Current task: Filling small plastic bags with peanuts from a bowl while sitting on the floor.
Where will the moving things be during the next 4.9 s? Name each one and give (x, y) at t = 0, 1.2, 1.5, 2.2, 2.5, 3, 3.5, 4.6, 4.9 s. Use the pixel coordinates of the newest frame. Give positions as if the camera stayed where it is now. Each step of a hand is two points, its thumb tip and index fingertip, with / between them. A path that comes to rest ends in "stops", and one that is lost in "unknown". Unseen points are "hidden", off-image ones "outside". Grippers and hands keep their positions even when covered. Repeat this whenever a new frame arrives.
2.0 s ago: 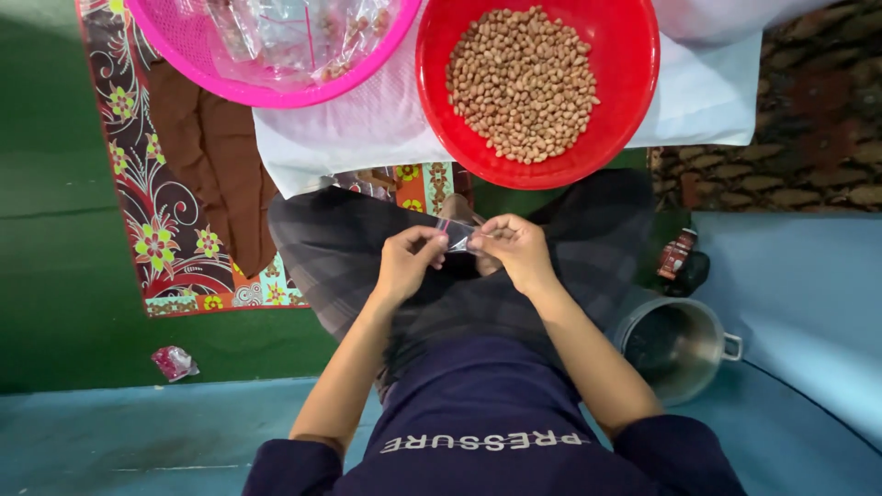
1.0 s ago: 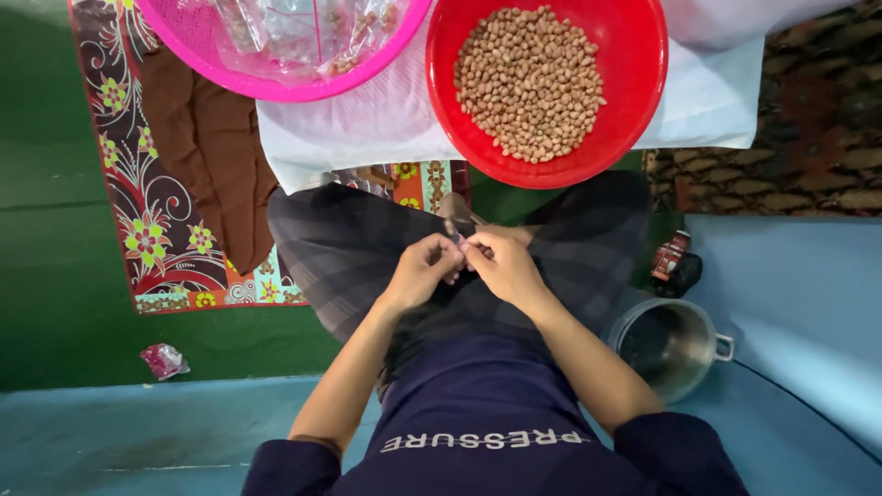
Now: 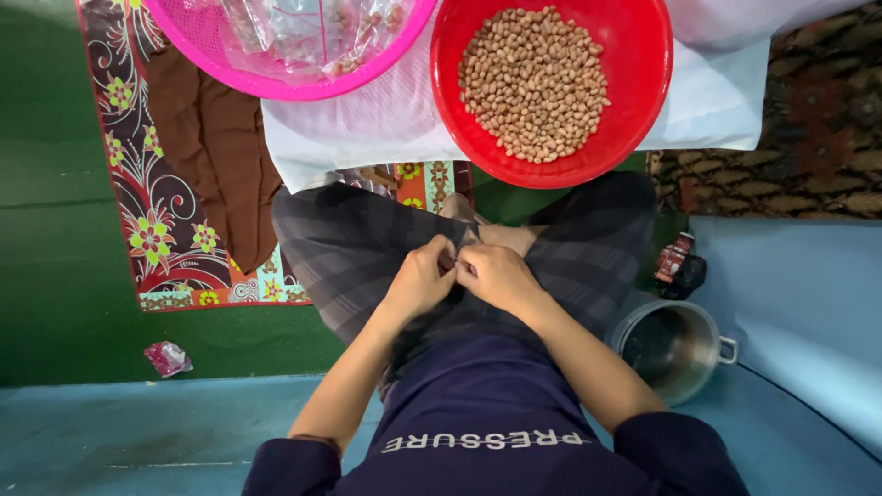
small clear zip bag: (462, 248) (601, 136) (605, 102) hidden hidden hidden hidden hidden hidden
left hand: (455, 270)/(451, 260) (449, 234)/(445, 230) (455, 238)/(452, 231) (450, 241)/(447, 235) (436, 245)/(437, 238) (302, 24)/outside (369, 114)/(378, 93) (463, 270)/(457, 271) (453, 260)/(450, 268)
right hand: (462, 265)/(478, 274) (653, 160)/(647, 144) (648, 105)/(655, 80) outside (676, 193)/(671, 185) (503, 285)/(494, 267) (489, 272)/(490, 233) (467, 255)/(466, 258) (455, 262)/(466, 268)

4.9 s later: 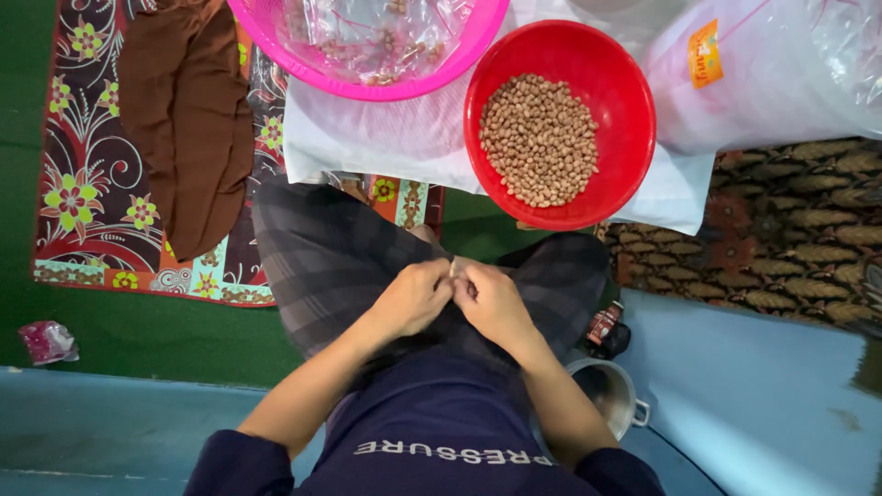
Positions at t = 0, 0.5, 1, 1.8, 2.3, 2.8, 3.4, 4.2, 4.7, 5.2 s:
small clear zip bag: (453, 270) (455, 273) (471, 279) (591, 130) (610, 131) hidden hidden hidden hidden hidden
small clear zip bag: hidden hidden hidden hidden hidden hidden hidden (420, 32) (454, 259) (462, 273)
left hand: (449, 280)/(444, 288) (447, 278)/(445, 275) (454, 284)/(458, 267) (429, 252)/(427, 238) (429, 252)/(426, 238) (427, 251)/(426, 238) (427, 67)/(422, 47) (413, 18)/(402, 11) (446, 251)/(437, 253) (449, 271)/(456, 268)
right hand: (452, 282)/(461, 289) (461, 286)/(476, 297) (496, 280)/(495, 270) (631, 140)/(628, 131) (652, 137)/(660, 133) unknown

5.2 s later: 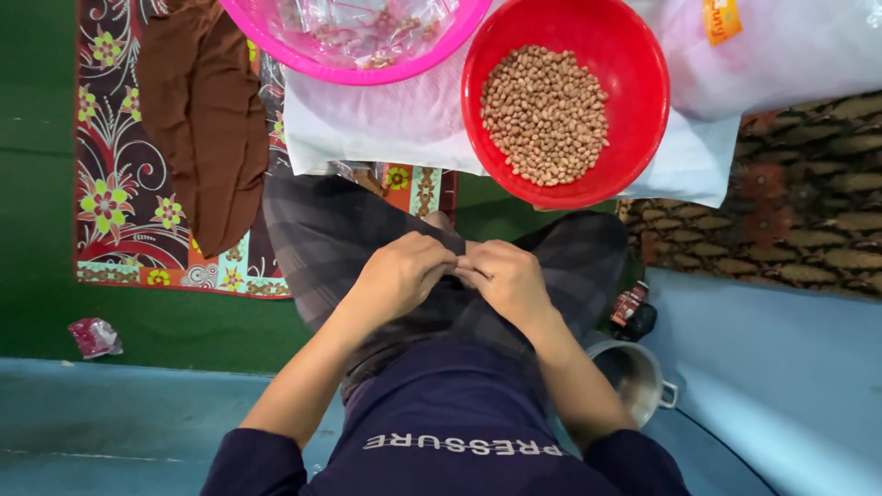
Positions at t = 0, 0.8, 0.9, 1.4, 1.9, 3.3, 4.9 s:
left hand: (444, 264)/(451, 261) (451, 278)/(446, 291) (448, 275)/(443, 284) (441, 279)/(441, 271) (457, 278)/(452, 257) (444, 256)/(443, 249) outside
right hand: (459, 268)/(460, 260) (462, 269)/(470, 280) (461, 272)/(472, 284) (466, 280)/(482, 294) (486, 264)/(480, 254) outside (536, 267)/(533, 257)

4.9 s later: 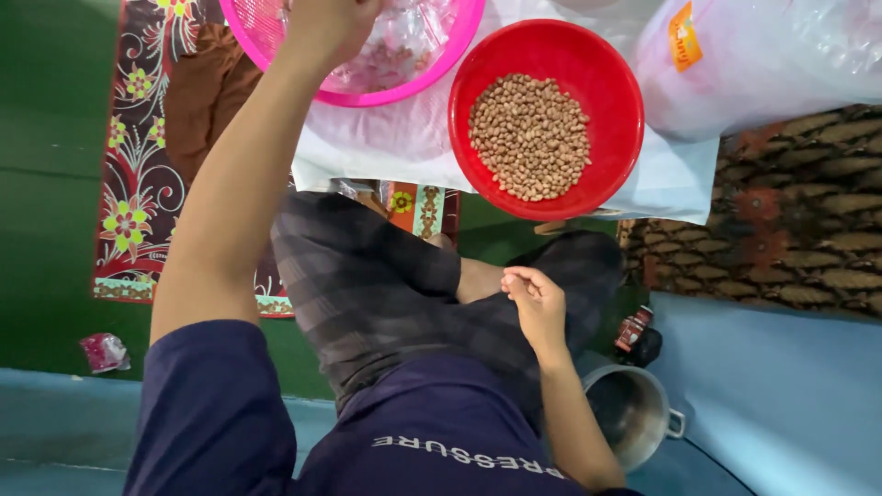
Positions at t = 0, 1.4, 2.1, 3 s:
small clear zip bag: hidden (432, 289) (438, 290) (448, 277)
left hand: outside (422, 288)/(421, 290) (435, 295)/(435, 307) (435, 287)/(435, 280)
right hand: (509, 281)/(506, 271) (428, 280)/(437, 268) (446, 292)/(444, 297) (449, 284)/(466, 273)

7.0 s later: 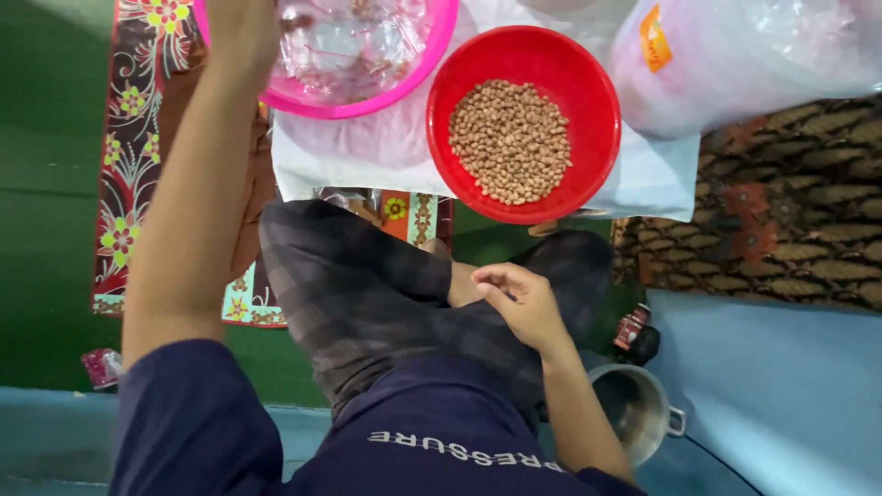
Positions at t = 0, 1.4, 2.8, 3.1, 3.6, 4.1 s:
small clear zip bag: hidden (416, 287) (434, 281) (434, 286) (425, 290) (433, 285)
right hand: (478, 287)/(474, 272) (420, 289)/(423, 277) (433, 295)/(436, 286) (440, 290)/(443, 297) (428, 295)/(447, 280) (463, 283)/(468, 269)

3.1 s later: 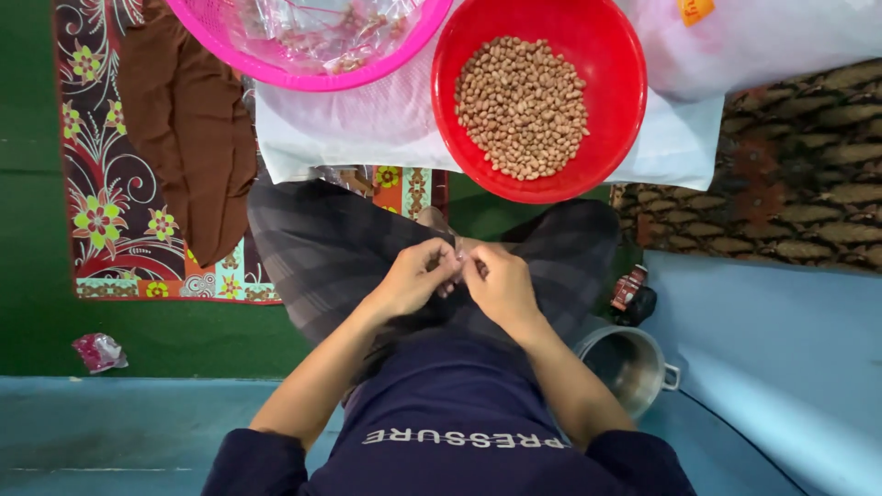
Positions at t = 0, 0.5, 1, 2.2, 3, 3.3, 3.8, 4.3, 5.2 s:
small clear zip bag: hidden hidden hidden hidden hidden hidden (439, 172) (459, 261) (465, 249)
left hand: (455, 264)/(454, 269) (441, 266)/(438, 260) (436, 267)/(431, 244) (435, 255)/(435, 247) outside (374, 10)/outside (419, 186)/(423, 189) (438, 255)/(443, 248) (465, 262)/(460, 271)
right hand: (465, 261)/(469, 267) (453, 266)/(472, 250) (492, 253)/(497, 239) outside (494, 264)/(487, 260) (495, 265)/(488, 260) (452, 265)/(463, 213) (458, 251)/(462, 250) (470, 255)/(467, 260)

